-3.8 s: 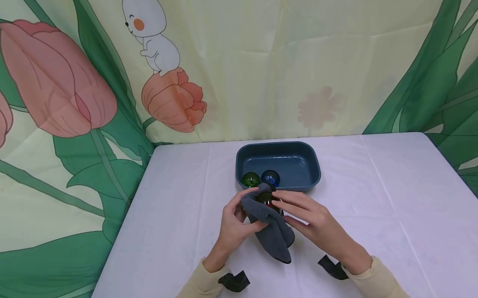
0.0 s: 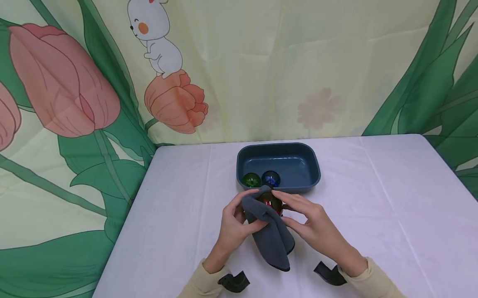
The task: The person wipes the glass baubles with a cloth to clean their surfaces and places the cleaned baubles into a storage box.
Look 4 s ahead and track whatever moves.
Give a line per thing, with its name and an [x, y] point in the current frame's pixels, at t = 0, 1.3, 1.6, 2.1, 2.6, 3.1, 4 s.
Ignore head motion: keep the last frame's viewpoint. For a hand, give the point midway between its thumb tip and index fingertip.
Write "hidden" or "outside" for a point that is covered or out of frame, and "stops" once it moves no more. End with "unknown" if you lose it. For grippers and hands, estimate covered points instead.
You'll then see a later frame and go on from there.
dark grey cloth: [270, 228] [271, 227] [271, 226] [274, 221] [272, 205] [272, 201] [264, 209]
red glass bauble: [271, 204] [272, 204] [271, 203] [276, 199] [288, 179] [299, 167] [302, 171]
left hand: [265, 206] [267, 207] [267, 206] [268, 202] [267, 192] [267, 191] [253, 204]
right hand: [280, 208] [281, 211] [276, 212] [284, 204] [293, 182] [303, 168] [304, 170]

